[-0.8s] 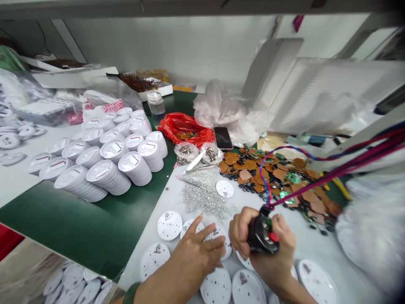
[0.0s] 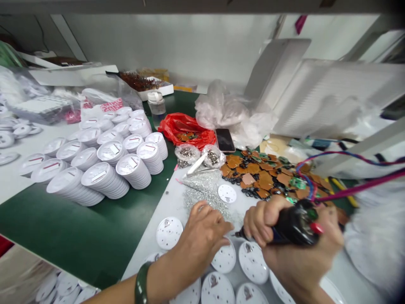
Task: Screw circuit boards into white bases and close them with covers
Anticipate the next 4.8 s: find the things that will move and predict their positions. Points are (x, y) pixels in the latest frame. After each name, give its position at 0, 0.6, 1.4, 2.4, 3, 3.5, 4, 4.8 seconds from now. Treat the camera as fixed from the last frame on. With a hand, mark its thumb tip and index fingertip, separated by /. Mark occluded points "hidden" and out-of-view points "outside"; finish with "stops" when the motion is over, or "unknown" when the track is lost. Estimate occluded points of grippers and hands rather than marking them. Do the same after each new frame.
black electric screwdriver with red button: (285, 225) (307, 247) (301, 252) (225, 240) (229, 211) (240, 222) (223, 222) (225, 210)
left hand: (229, 239)/(233, 236) (234, 249)/(226, 247) (228, 260)/(230, 252) (231, 274)/(222, 266) (208, 237)/(207, 236) (209, 238)/(204, 240) (199, 256)/(201, 251) (196, 258)/(201, 256)
right hand: (334, 202)/(275, 227) (377, 223)/(299, 246) (360, 222)/(290, 251) (240, 218)/(214, 251) (254, 189)/(218, 214) (279, 190)/(233, 226) (241, 198)/(209, 227) (246, 186)/(213, 216)

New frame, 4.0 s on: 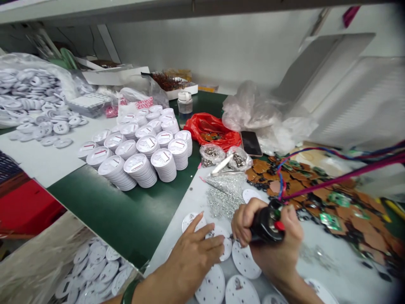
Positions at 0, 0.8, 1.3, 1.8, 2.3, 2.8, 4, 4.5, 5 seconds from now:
black electric screwdriver with red button: (265, 225) (269, 213) (258, 206) (273, 216) (254, 225) (224, 229) (243, 201) (253, 203) (246, 206)
left hand: (223, 255)/(224, 251) (219, 256)/(224, 256) (220, 225)/(224, 221) (228, 235)/(224, 236) (227, 278)/(222, 256) (226, 278)/(220, 259) (201, 220)/(207, 217) (222, 221)/(221, 223) (203, 226)/(213, 228)
right hand: (288, 203)/(249, 227) (297, 192)/(254, 217) (287, 184)/(246, 209) (321, 191)/(264, 220) (283, 199)/(238, 232) (235, 204)/(211, 239) (261, 182)/(232, 204) (288, 178)/(243, 207) (282, 175)/(238, 210)

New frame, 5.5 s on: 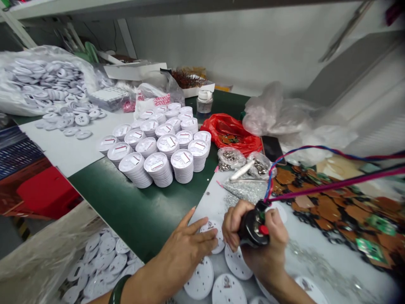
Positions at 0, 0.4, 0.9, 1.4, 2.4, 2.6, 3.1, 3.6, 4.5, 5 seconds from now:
black electric screwdriver with red button: (252, 228) (268, 232) (276, 218) (295, 223) (314, 227) (320, 233) (306, 236) (289, 226) (223, 212) (215, 216)
left hand: (210, 247)/(221, 247) (210, 247)/(220, 248) (216, 246)/(221, 247) (238, 235)/(239, 231) (230, 226)/(233, 231) (228, 229)/(232, 234) (234, 239)/(232, 241) (224, 238)/(225, 244) (217, 273)/(219, 250) (219, 269)/(219, 250)
right hand: (269, 209)/(234, 232) (300, 210)/(251, 236) (296, 200)/(257, 217) (345, 203)/(279, 225) (375, 202)/(302, 225) (397, 208)/(309, 234) (362, 202)/(294, 236) (344, 192)/(279, 228) (241, 190)/(208, 216) (223, 197)/(199, 223)

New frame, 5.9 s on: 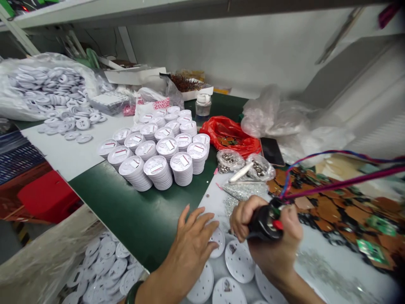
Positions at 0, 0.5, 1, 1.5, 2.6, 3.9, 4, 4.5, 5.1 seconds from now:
black electric screwdriver with red button: (263, 223) (282, 222) (295, 231) (285, 290) outside (300, 233) (302, 233) (314, 250) (232, 288)
left hand: (218, 240)/(222, 225) (230, 233)/(230, 235) (234, 237)/(233, 239) (219, 283)/(221, 273) (197, 303)/(203, 290) (229, 229)/(234, 232) (230, 230)/(238, 227) (241, 247)/(238, 248) (194, 302)/(204, 290)
right hand: (286, 201)/(245, 224) (320, 199)/(267, 226) (351, 204)/(283, 231) (336, 255)/(265, 294) outside (350, 212)/(287, 232) (355, 212)/(292, 232) (380, 222)/(301, 250) (264, 253)/(211, 290)

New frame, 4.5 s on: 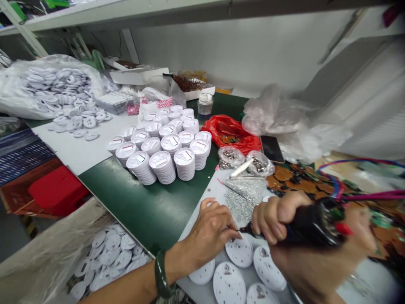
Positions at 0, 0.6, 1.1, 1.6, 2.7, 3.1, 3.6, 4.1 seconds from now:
black electric screwdriver with red button: (301, 225) (230, 251) (202, 243) (258, 216) (306, 243) outside outside (285, 223)
left hand: (240, 235)/(237, 236) (197, 282)/(205, 273) (196, 279)/(208, 274) (195, 274)/(204, 274) (236, 245)/(236, 250) outside/(236, 298) outside/(236, 302) (235, 293)/(233, 299)
right hand: (356, 198)/(290, 224) (257, 222)/(213, 255) (209, 222)/(183, 251) (288, 198)/(239, 221) (372, 207)/(297, 244) (360, 284)/outside outside (332, 207)/(275, 221)

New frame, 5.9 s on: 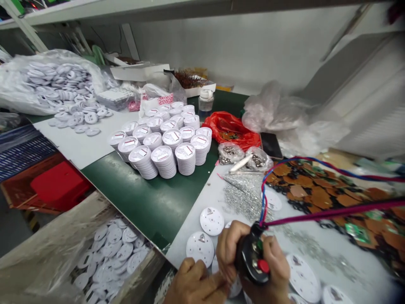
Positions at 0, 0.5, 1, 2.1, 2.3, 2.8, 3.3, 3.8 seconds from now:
black electric screwdriver with red button: (251, 257) (259, 275) (264, 200) (340, 233) (404, 275) outside outside outside
right hand: (261, 236)/(231, 268) (296, 269)/(232, 284) (288, 183)/(254, 199) outside/(330, 236) outside/(398, 276) unknown

